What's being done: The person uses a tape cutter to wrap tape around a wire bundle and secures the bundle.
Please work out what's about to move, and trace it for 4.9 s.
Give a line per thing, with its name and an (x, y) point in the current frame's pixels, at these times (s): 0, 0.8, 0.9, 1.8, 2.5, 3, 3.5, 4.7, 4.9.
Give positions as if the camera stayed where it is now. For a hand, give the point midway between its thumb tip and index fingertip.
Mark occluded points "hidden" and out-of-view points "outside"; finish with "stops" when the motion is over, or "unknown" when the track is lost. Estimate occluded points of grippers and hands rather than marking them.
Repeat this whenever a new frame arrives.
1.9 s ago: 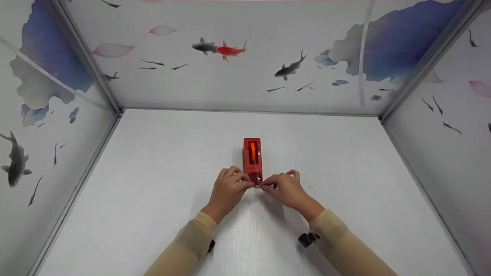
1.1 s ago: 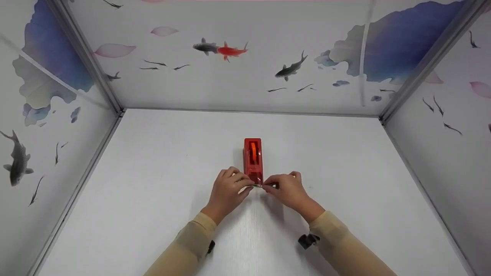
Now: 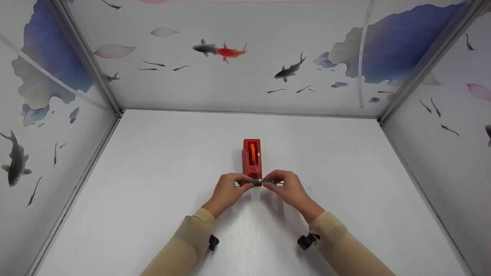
green wire bundle: (258, 182) (254, 182) (252, 183) (249, 184) (247, 184) (253, 179) (256, 180) stops
left hand: (258, 185) (256, 183) (254, 183) (259, 170) (258, 171) (255, 180) stops
right hand: (267, 183) (260, 179) (260, 180) (258, 180) (255, 182) (260, 177) (266, 176) (266, 181) (268, 179)

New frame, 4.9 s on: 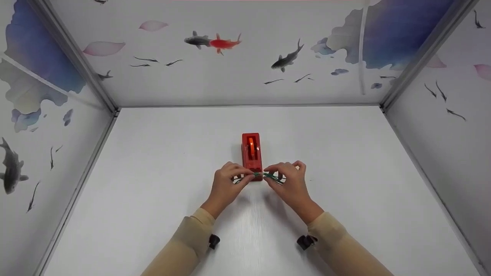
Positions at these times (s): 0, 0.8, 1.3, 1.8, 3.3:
green wire bundle: (259, 174) (258, 175) (257, 177) (257, 185) (254, 198)
left hand: (258, 176) (258, 177) (258, 178) (254, 186) (249, 195)
right hand: (268, 174) (265, 177) (264, 178) (269, 186) (262, 198)

